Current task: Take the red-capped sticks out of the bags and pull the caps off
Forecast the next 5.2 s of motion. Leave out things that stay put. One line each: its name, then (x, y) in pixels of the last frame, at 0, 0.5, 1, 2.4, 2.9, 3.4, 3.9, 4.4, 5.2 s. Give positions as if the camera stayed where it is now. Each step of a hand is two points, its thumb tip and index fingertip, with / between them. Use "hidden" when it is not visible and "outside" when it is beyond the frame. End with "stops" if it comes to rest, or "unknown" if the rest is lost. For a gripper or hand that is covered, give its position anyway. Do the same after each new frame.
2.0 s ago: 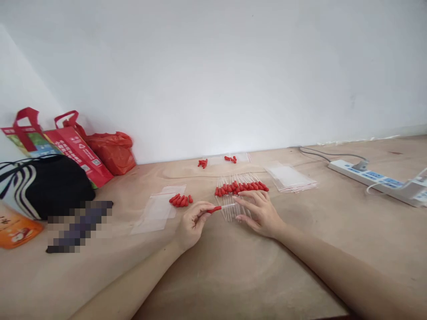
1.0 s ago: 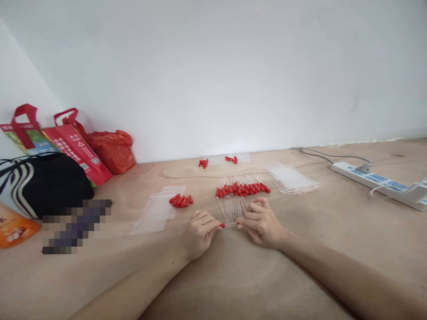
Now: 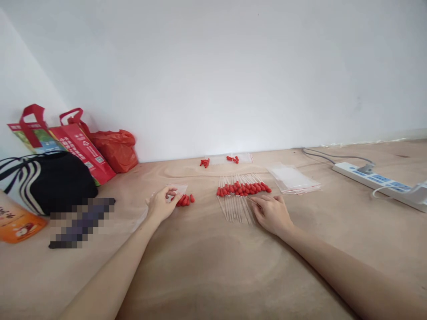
red rubber cap: (219, 192) (219, 192) (220, 190) (224, 220) (206, 214) (183, 184) (189, 194) hidden hidden
clear glass stick: (220, 181) (220, 181) (222, 181) (234, 219) (246, 208) (254, 204) (250, 208) hidden hidden
red rubber cap: hidden hidden hidden (220, 192) (220, 192) (220, 192) (220, 192) (221, 192) (221, 217)
clear glass stick: hidden hidden hidden (220, 182) (220, 182) (220, 182) (220, 182) (221, 182) (233, 213)
left hand: (180, 193)/(177, 192) (217, 197)/(215, 195) (224, 188)/(220, 191) (227, 222)/(226, 221) (205, 213)/(210, 211) (183, 189)/(182, 183) (195, 182)/(193, 187) (221, 193)/(216, 197) (215, 220)/(217, 220)
right hand: (256, 203)/(250, 201) (250, 209)/(247, 203) (256, 200)/(251, 198) (238, 217)/(236, 219) (249, 209)/(246, 208) (259, 201)/(253, 199) (251, 208)/(249, 203) (256, 199)/(252, 199) (239, 217)/(233, 208)

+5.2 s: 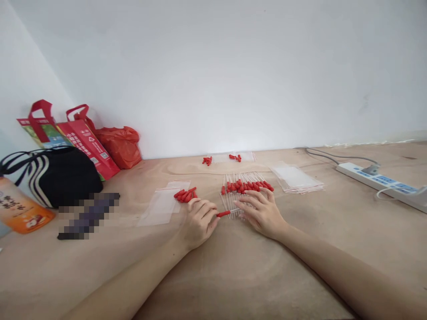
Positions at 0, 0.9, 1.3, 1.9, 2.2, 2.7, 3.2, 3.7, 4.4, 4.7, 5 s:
red rubber cap: (223, 213) (204, 214) (186, 186) (189, 187) hidden hidden hidden hidden hidden hidden hidden
clear glass stick: (236, 210) (243, 209) (234, 202) (224, 203) (223, 207) (223, 207) (223, 207) hidden hidden hidden hidden
red rubber cap: (223, 190) (223, 190) (223, 190) (223, 190) (223, 190) (218, 190) (213, 190) (217, 199) (220, 204) (222, 208) (221, 209)
clear glass stick: (225, 180) (225, 180) (225, 180) (225, 180) (225, 180) (226, 181) (222, 180) (225, 187) (233, 206) (233, 210) (233, 211)
left hand: (217, 216)/(219, 216) (209, 214)/(211, 216) (185, 189)/(190, 184) unknown
right hand: (241, 213)/(235, 205) (248, 212)/(243, 212) (243, 208)/(236, 203) (225, 203)/(227, 205) (215, 215)/(224, 203) (248, 197)/(251, 193) (253, 200)/(253, 190) (246, 204)/(247, 187) (240, 207)/(239, 207) (242, 210)/(243, 212) (242, 212)/(242, 212)

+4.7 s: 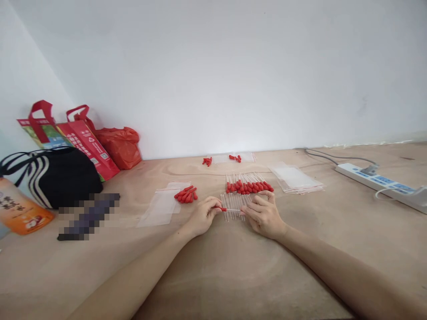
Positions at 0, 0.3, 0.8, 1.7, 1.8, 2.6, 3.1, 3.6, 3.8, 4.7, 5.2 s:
red rubber cap: (222, 209) (222, 210) (216, 205) (214, 192) (214, 193) hidden hidden hidden hidden (208, 194) (208, 194)
clear glass stick: (234, 211) (234, 211) (240, 207) (220, 201) (220, 201) (221, 205) (220, 207) (220, 207) (220, 207) hidden hidden
red rubber cap: hidden hidden hidden hidden hidden (228, 188) (228, 188) (228, 187) (229, 186) (238, 211) (235, 216)
clear glass stick: hidden hidden hidden hidden hidden (228, 179) (228, 179) (227, 178) (227, 178) (226, 212) (227, 217)
left hand: (220, 209)/(221, 213) (219, 211)/(219, 216) (215, 208)/(215, 212) (217, 192)/(216, 197) (217, 193)/(216, 197) (205, 189)/(203, 190) (218, 197)/(220, 198) (212, 199)/(212, 195) (212, 199)/(212, 196) (223, 212)/(224, 210) (225, 216)/(224, 215)
right hand: (243, 211)/(243, 213) (242, 212)/(243, 213) (254, 210)/(248, 212) (223, 205)/(222, 209) (223, 205)/(223, 211) (223, 204)/(228, 210) (250, 193)/(249, 196) (228, 187)/(231, 189) (230, 183)/(230, 188) (240, 214)/(237, 206) (240, 216)/(237, 216)

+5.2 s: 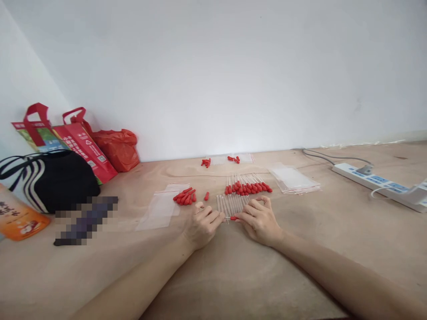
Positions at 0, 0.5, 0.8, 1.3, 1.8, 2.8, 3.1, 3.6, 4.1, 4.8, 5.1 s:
red rubber cap: (235, 218) (254, 201) (258, 196) (261, 199) stops
clear glass stick: (226, 219) (209, 209) (210, 199) (219, 205) (218, 210) hidden hidden hidden hidden hidden hidden
red rubber cap: hidden hidden hidden hidden hidden (235, 216) (236, 219) (235, 226) (236, 229) (238, 232) (258, 201)
clear glass stick: hidden hidden hidden hidden hidden (223, 215) (227, 219) (227, 226) (228, 229) (230, 231) (208, 210)
left hand: (224, 218)/(224, 217) (202, 212)/(206, 210) (202, 210)/(212, 199) (219, 208)/(220, 207) (225, 226)/(221, 198) (221, 214)/(225, 208) (225, 219)/(225, 220) (225, 226)/(224, 226) (225, 229)/(226, 229) (226, 230)/(227, 232) (205, 212)/(208, 214)
right hand: (239, 218)/(237, 218) (257, 204)/(252, 202) (263, 200)/(257, 197) (263, 201)/(259, 201) (261, 194)/(260, 189) (244, 217)/(236, 213) (236, 223)/(233, 216) (238, 226)/(236, 225) (241, 229)/(243, 232) (243, 232)/(244, 236) (261, 205)/(258, 206)

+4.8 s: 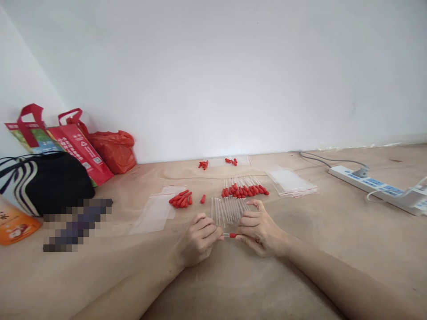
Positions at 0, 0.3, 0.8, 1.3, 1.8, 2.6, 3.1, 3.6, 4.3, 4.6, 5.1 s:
red rubber cap: (234, 236) (254, 204) (262, 197) (260, 200) hidden hidden hidden hidden hidden (258, 201) (258, 201)
clear glass stick: (225, 235) (203, 213) (205, 203) (210, 209) (212, 213) hidden hidden hidden hidden hidden hidden
red rubber cap: hidden hidden hidden hidden hidden (230, 219) (228, 225) (228, 231) (246, 209) (271, 190) (260, 198)
clear glass stick: hidden hidden hidden hidden hidden (218, 219) (220, 226) (220, 231) (208, 213) (206, 201) (210, 209)
left hand: (221, 234)/(222, 236) (200, 215)/(204, 217) (196, 211)/(205, 202) (208, 212)/(210, 211) (213, 214)/(213, 208) (219, 220)/(222, 215) (219, 224)/(220, 226) (220, 228)/(220, 230) (204, 219)/(209, 212) (198, 211)/(208, 201) (208, 213)/(214, 209)
right hand: (238, 236)/(239, 240) (257, 208)/(254, 209) (266, 199)/(269, 200) (261, 195)/(262, 199) (253, 193)/(256, 190) (235, 221)/(229, 217) (232, 227)/(231, 227) (235, 231)/(235, 233) (251, 210)/(247, 208) (267, 191)/(266, 189) (257, 199)/(259, 201)

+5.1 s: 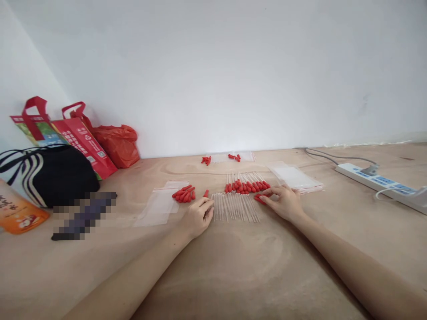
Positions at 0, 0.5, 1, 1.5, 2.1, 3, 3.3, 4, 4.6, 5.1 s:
red rubber cap: hidden hidden (253, 184) (245, 209) (235, 218) (270, 192) (263, 194) hidden hidden hidden
clear glass stick: hidden hidden (250, 176) (227, 209) (226, 219) (209, 197) (210, 198) (211, 206) stops
left hand: (211, 207)/(216, 204) (216, 213)/(219, 204) (203, 208)/(210, 205) (215, 213)/(216, 199) (224, 220)/(224, 221) (201, 203)/(207, 201) (207, 204)/(212, 204) (215, 209)/(217, 204) (211, 206)/(213, 204) (210, 206)/(212, 206)
right hand: (260, 195)/(263, 197) (261, 191)/(262, 194) (249, 183)/(252, 189) (248, 208)/(244, 207) (236, 221)/(233, 217) (264, 194)/(265, 193) (259, 196)/(261, 197) (258, 200)/(259, 197) (266, 191)/(265, 190) (262, 187)/(259, 186)

